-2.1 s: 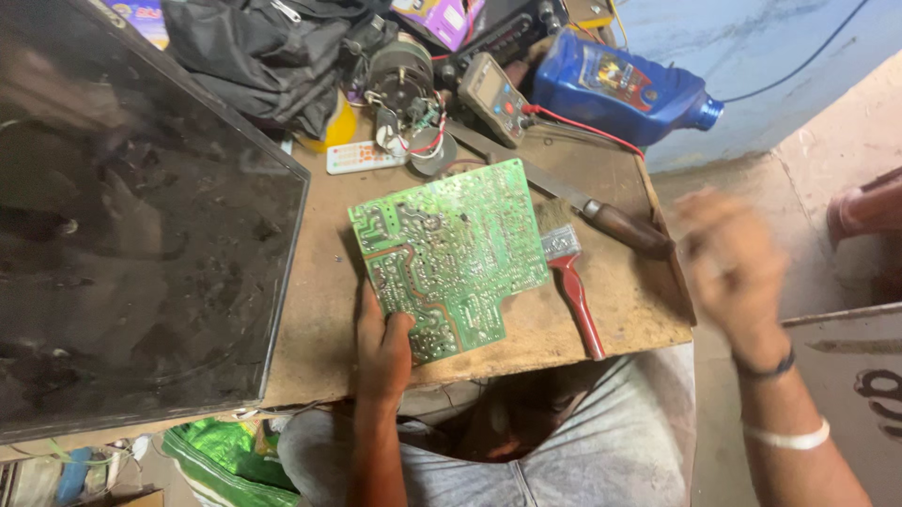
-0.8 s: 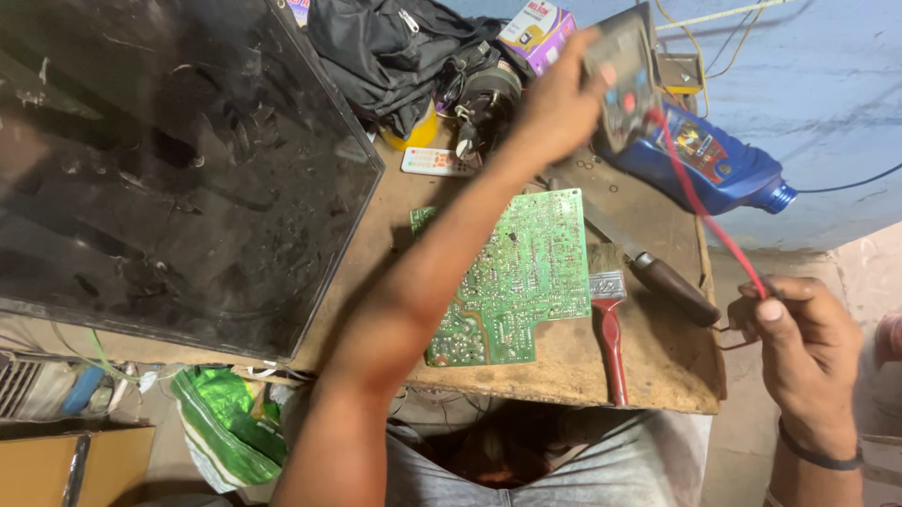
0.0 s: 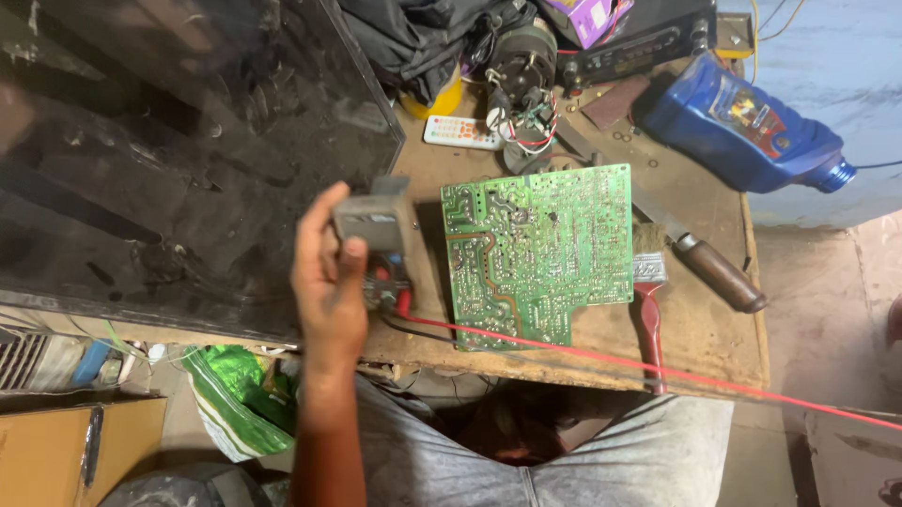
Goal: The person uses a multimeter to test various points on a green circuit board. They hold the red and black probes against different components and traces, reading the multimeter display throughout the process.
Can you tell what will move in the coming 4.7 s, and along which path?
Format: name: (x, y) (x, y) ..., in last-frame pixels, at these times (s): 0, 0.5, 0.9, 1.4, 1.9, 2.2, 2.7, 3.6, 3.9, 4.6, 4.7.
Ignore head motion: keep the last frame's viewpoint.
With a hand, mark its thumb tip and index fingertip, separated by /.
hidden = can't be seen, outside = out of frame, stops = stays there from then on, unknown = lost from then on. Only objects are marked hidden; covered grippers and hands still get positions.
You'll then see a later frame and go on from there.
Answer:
grey digital multimeter: (378, 251) (459, 254) (477, 261) (471, 255) (460, 255) (459, 254) (464, 254) (456, 252) (456, 253) (466, 248) (466, 248)
green circuit board: (537, 253) (537, 253) (537, 253) (537, 253) (573, 244) (576, 237) stops
red test probe: hidden (774, 310) (682, 283) (695, 281) (650, 358) (675, 286) (584, 255) (577, 269) (573, 278) (561, 269) (495, 288)
black test probe: hidden hidden (732, 210) (688, 201) (659, 287) (747, 264) (632, 261) (627, 279) (628, 283) (663, 274) (669, 277)
left hand: (358, 241)/(343, 187) (458, 248)/(429, 205) (494, 264)/(454, 209) (484, 277)/(436, 208) (462, 275)/(430, 209) (459, 275)/(435, 209) (460, 272)/(450, 215) (456, 268)/(424, 209) (443, 257)/(408, 222) (523, 263)/(526, 226) (511, 257)/(505, 227)
right hand: (838, 328)/(797, 311) (810, 312)/(723, 301) (815, 236)/(737, 232) (723, 196)/(672, 194) (699, 285)/(651, 255) (761, 304)/(747, 267) (596, 284)/(608, 253) (603, 295)/(602, 279) (603, 299)/(603, 286) (684, 332)/(642, 241) (626, 339)/(649, 261)

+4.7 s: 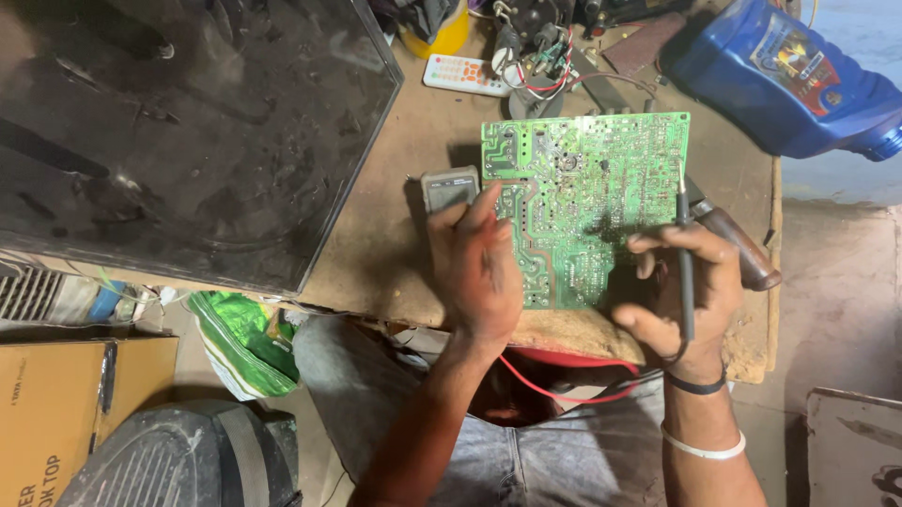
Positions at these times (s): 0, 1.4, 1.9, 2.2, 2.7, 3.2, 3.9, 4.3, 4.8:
red test probe: (493, 261) (528, 280) (537, 272) (533, 274) (541, 252) (534, 241) (540, 239) stops
black test probe: (685, 253) (627, 260) (639, 260) (617, 291) (619, 282) (607, 286) (606, 251) (611, 242) (616, 247)
left hand: (512, 227)/(506, 195) (544, 244)/(541, 223) (550, 242)/(550, 227) (547, 247)/(549, 228) (557, 224)/(558, 205) (549, 214)/(551, 192) (553, 214)/(556, 190) (559, 213)/(561, 189) (560, 218)/(561, 191)
right hand: (633, 320)/(664, 235) (615, 255)/(621, 248) (607, 259)/(610, 256) (601, 266)/(600, 253) (599, 256)/(603, 243) (598, 269)/(601, 241) (585, 232)/(602, 219) (588, 225)/(606, 213) (594, 227)/(611, 219)

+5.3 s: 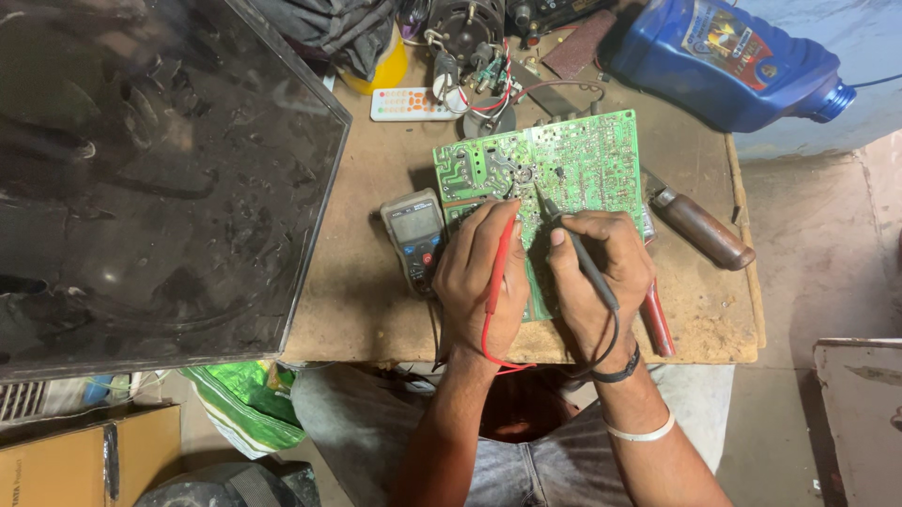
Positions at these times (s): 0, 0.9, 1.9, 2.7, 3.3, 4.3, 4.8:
black test probe: (579, 252) (616, 186) (608, 226) (596, 235) (589, 235) (573, 251) (577, 258)
right hand: (556, 232)/(570, 225) (575, 185)/(576, 173) (568, 205)/(575, 193) (560, 213)/(568, 202) (559, 215)/(566, 203) (543, 229)/(552, 210) (550, 229)/(557, 213)

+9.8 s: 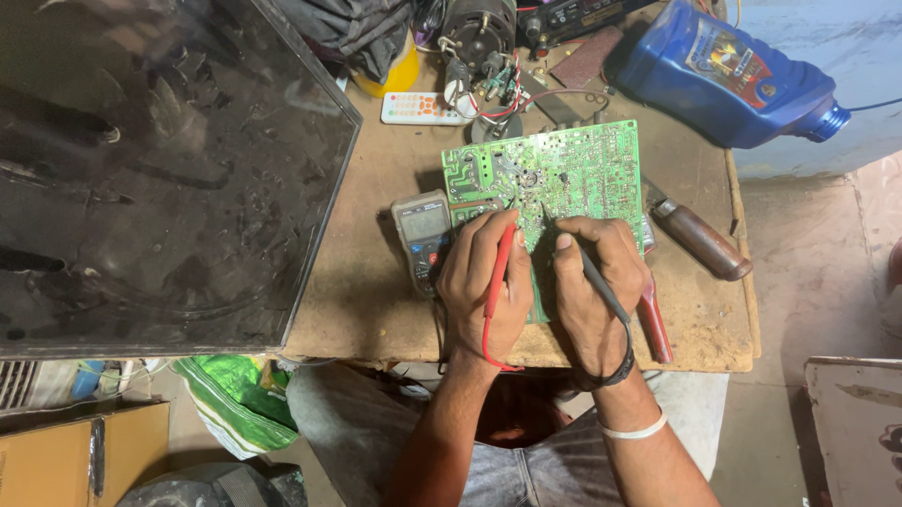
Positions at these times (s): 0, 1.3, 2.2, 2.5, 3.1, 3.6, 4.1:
black test probe: (589, 270) (596, 273) (601, 291) (628, 281) (624, 267) stops
right hand: (561, 239)/(566, 229) (574, 243)/(574, 234) (574, 254)/(569, 249) (594, 233)/(595, 214) (581, 238)/(580, 228) stops

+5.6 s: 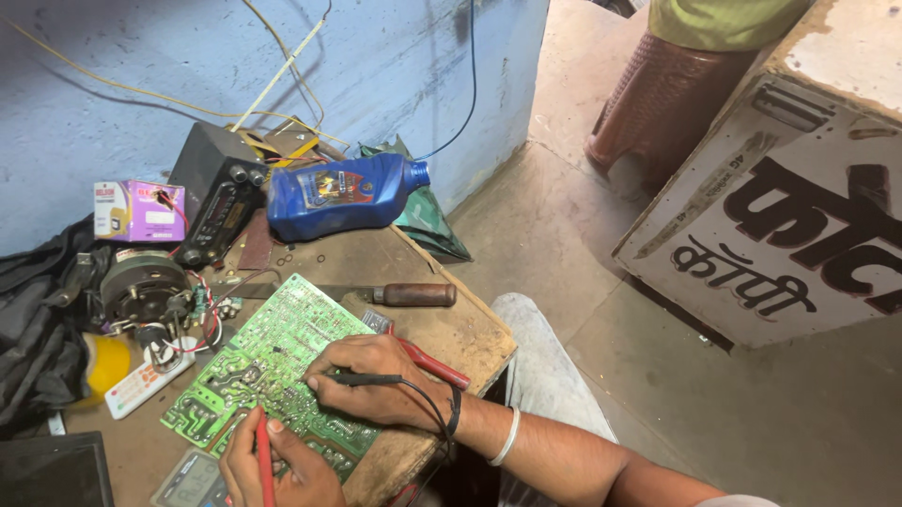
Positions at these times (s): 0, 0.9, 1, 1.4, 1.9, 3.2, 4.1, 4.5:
red test probe: (264, 458) (274, 451) (275, 450) (280, 448) (276, 437) stops
black test probe: (355, 379) (356, 378) (356, 381) (358, 353) (330, 364) (330, 368) (328, 359) (332, 360)
right hand: (314, 383)/(315, 379) (320, 387)/(318, 376) (321, 388)/(316, 373) (336, 355)/(320, 342) (289, 362)/(281, 351) (287, 369)/(281, 357) (288, 359)/(286, 349) (291, 357)/(288, 348)

